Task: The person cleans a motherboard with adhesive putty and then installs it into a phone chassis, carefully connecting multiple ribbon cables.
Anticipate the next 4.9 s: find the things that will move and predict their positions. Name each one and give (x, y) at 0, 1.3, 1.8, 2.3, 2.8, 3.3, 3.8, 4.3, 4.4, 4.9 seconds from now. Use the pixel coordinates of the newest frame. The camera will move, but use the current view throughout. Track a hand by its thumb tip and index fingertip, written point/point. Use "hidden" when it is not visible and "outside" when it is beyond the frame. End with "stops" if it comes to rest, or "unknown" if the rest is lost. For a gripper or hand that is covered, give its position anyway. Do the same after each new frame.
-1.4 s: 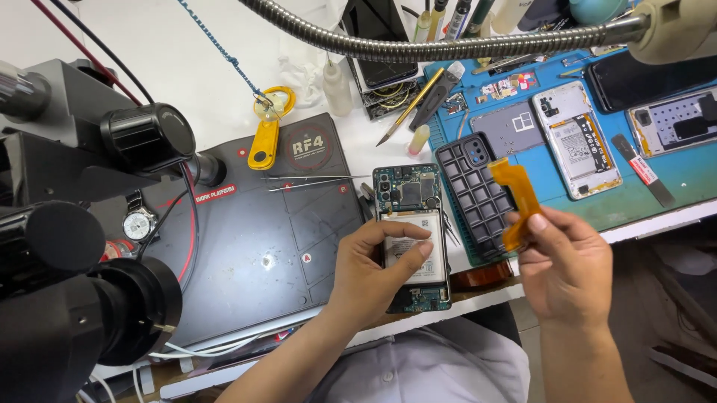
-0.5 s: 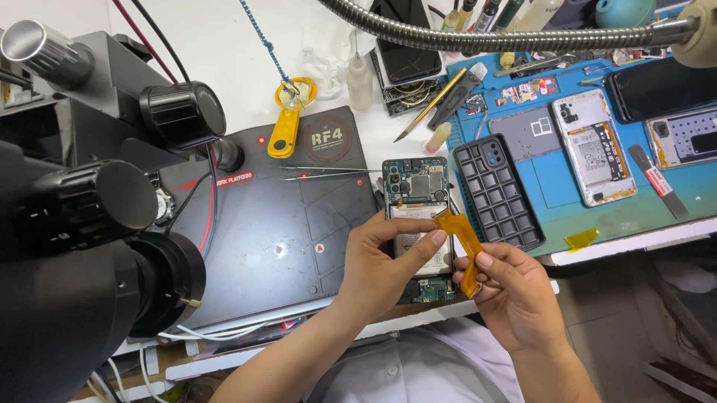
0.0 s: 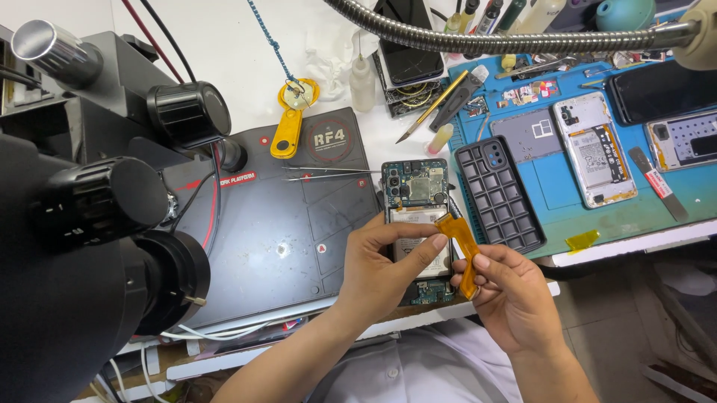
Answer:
open phone chassis with battery and motherboard: (419, 231) (458, 226) (466, 217) (489, 212) (484, 212) (460, 213) (449, 218) (468, 198) (473, 191) (446, 185)
orange ribbon cable: (467, 247) outside (698, 152) (679, 165) (644, 179) (613, 183) (586, 189) (522, 227) (519, 229) (499, 208)
left hand: (442, 240)/(440, 232) (478, 240)/(480, 234) (481, 235)/(482, 228) (503, 231)/(505, 224) (501, 229)/(501, 221) (476, 227)/(474, 223) (465, 228)/(463, 220) (496, 212)/(491, 202) (499, 207)/(496, 203) (467, 185)/(461, 184)
right hand: (479, 259)/(474, 253) outside outside (710, 143)/outside (677, 152)/(674, 149) (654, 152)/(637, 148) (621, 159)/(609, 151) (533, 202)/(525, 193) (523, 206)/(515, 197) (521, 211)/(507, 186)

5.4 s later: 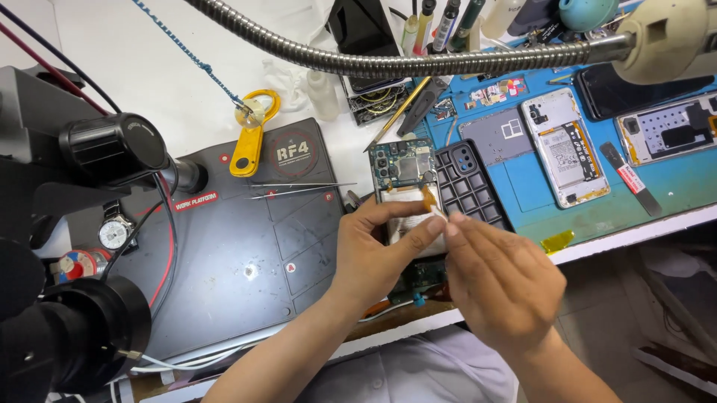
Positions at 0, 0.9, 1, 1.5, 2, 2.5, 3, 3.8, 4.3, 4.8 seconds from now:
open phone chassis with battery and motherboard: (410, 210) (370, 198) (370, 195) (373, 196) (382, 200) (376, 196) (375, 198) (426, 246) stops
orange ribbon cable: (435, 212) (397, 216) (396, 213) (396, 215) (397, 212) (385, 200) (383, 204) (421, 274) stops
left hand: (435, 221)/(430, 205) (379, 198)/(384, 192) (378, 198)/(383, 192) (387, 200)/(384, 180) (388, 204)/(332, 136) (376, 196)/(316, 140) (380, 202)/(310, 141) (423, 263)/(372, 170) (422, 258)/(378, 170) (418, 253)/(377, 174)
right hand: (453, 242)/(449, 228) (527, 266)/(509, 248) (483, 240)/(469, 220) (434, 240)/(437, 249) (440, 237)/(439, 247) (426, 244)/(441, 209) (456, 234)/(452, 203) (450, 233)/(471, 186) (447, 239)/(474, 191) (443, 232)/(468, 190)

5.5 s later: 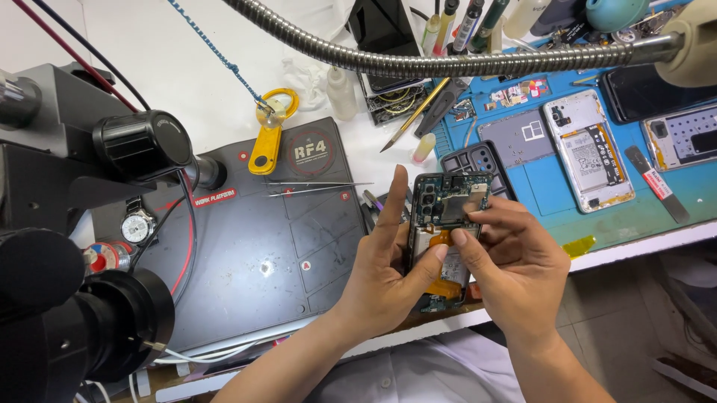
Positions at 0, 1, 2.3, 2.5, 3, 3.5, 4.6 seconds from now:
open phone chassis with battery and motherboard: (447, 242) (442, 237) (448, 242) (448, 241) (447, 233) (453, 239) (463, 245)
left hand: (439, 250)/(397, 170) (446, 249)/(389, 160) (442, 256)/(400, 177) (442, 253)/(409, 174) (441, 240)/(442, 206) (445, 246)/(451, 213) (455, 255)/(460, 220)
right hand: (459, 236)/(480, 216) (461, 241)/(467, 239) (455, 239)/(466, 234) (457, 234)/(470, 231) (453, 223)/(468, 219) (465, 230)/(494, 185) (473, 238)/(488, 210)

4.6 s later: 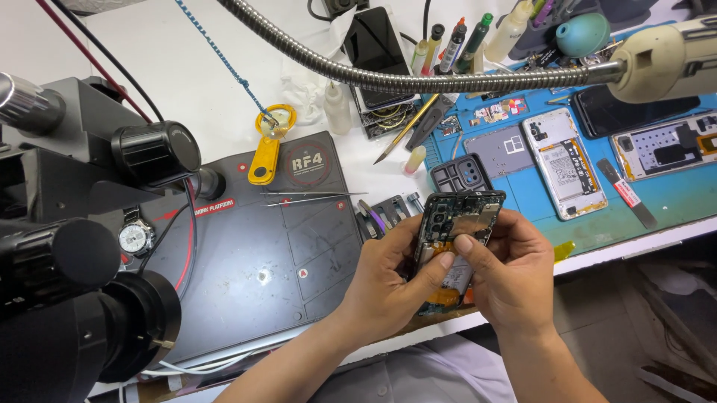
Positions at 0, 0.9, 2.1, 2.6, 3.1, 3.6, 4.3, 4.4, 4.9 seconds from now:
open phone chassis with battery and motherboard: (454, 249) (453, 250) (452, 249) (451, 256) (443, 263) (438, 268) (435, 271) (435, 272) (425, 273)
orange ribbon cable: (439, 278) hidden hidden hidden (429, 291) (425, 296) (426, 296) (424, 297) (414, 294)
left hand: (447, 256)/(450, 224) (446, 268)/(446, 233) (448, 267)/(455, 227) (443, 270)/(447, 239) (437, 265)/(444, 240) (435, 267)/(444, 240) (442, 264)/(450, 228) (441, 265)/(449, 228) (430, 262)/(433, 228)
right hand: (463, 242)/(475, 217) (454, 261)/(470, 259) (460, 256)/(472, 254) (459, 261)/(507, 218) (446, 254)/(460, 241) (440, 259)/(445, 246) (432, 250)/(442, 242) (431, 251)/(441, 247) (433, 249)/(432, 241)

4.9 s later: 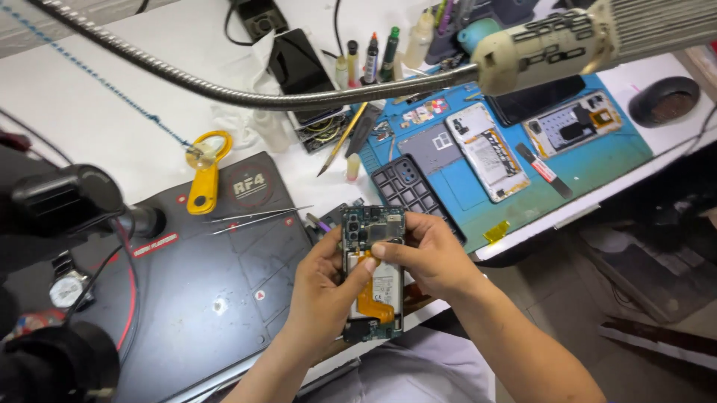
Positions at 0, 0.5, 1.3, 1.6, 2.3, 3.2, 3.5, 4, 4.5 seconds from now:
open phone chassis with battery and motherboard: (373, 272) (377, 266) (333, 214) (326, 212) (332, 213) (344, 215) (343, 214) (344, 214) (335, 219)
orange ribbon cable: (366, 294) (372, 288) (337, 217) (333, 215) (343, 212) (348, 216) (347, 216) (348, 216) (341, 218)
left hand: (375, 261)/(374, 228) (356, 252)/(366, 219) (345, 223)/(314, 180) (346, 222)/(309, 172) (339, 242)/(286, 174) (330, 230)/(297, 177) (326, 231)/(296, 177) (327, 230)/(300, 176) (327, 241)/(299, 181)
right hand: (378, 249)/(378, 241) (377, 245)/(377, 230) (387, 247)/(380, 236) (383, 245)/(374, 239) (404, 257)/(393, 237) (409, 231)/(390, 235) (407, 233)/(388, 236) (408, 237)/(384, 239) (398, 245)/(384, 239)

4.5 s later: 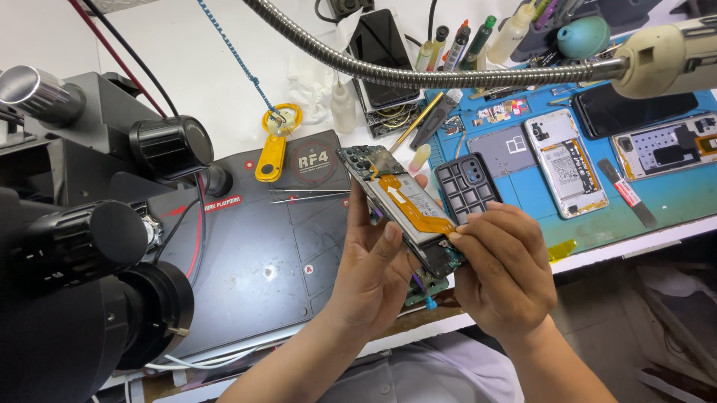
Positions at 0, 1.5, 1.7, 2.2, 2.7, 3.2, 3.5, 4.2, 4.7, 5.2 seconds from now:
open phone chassis with battery and motherboard: (403, 209) (398, 220) (405, 224) (408, 233) (353, 188) (355, 202) (363, 213) (368, 237) (361, 235) (361, 235)
orange ribbon cable: (411, 209) (409, 223) (418, 227) (423, 235) (362, 201) (363, 214) (368, 229) (359, 259) (351, 257) (352, 257)
white charging cable: hidden hidden hidden hidden (371, 326) (371, 326) (396, 349) (352, 346) (350, 337) (345, 337)
white-fronted wooden drawer: (367, 340) (367, 340) (367, 340) (367, 340) (367, 340) (357, 373) stops
left hand: (396, 230)/(370, 165) (391, 245)/(381, 174) (402, 252)/(385, 175) (403, 268)/(383, 175) (351, 216)/(327, 154) (348, 223)/(336, 169) (354, 231)/(342, 177) (342, 221)/(360, 200) (336, 217)/(352, 197) (339, 216)/(351, 199)
right hand: (469, 246)/(454, 238) (462, 261)/(454, 253) (456, 265)/(465, 253) (458, 272)/(466, 269) (418, 340)/(429, 337) (427, 354)/(416, 336) (449, 321)/(435, 322) (412, 352)/(403, 336) (409, 341)/(401, 329) (406, 332)/(401, 326)

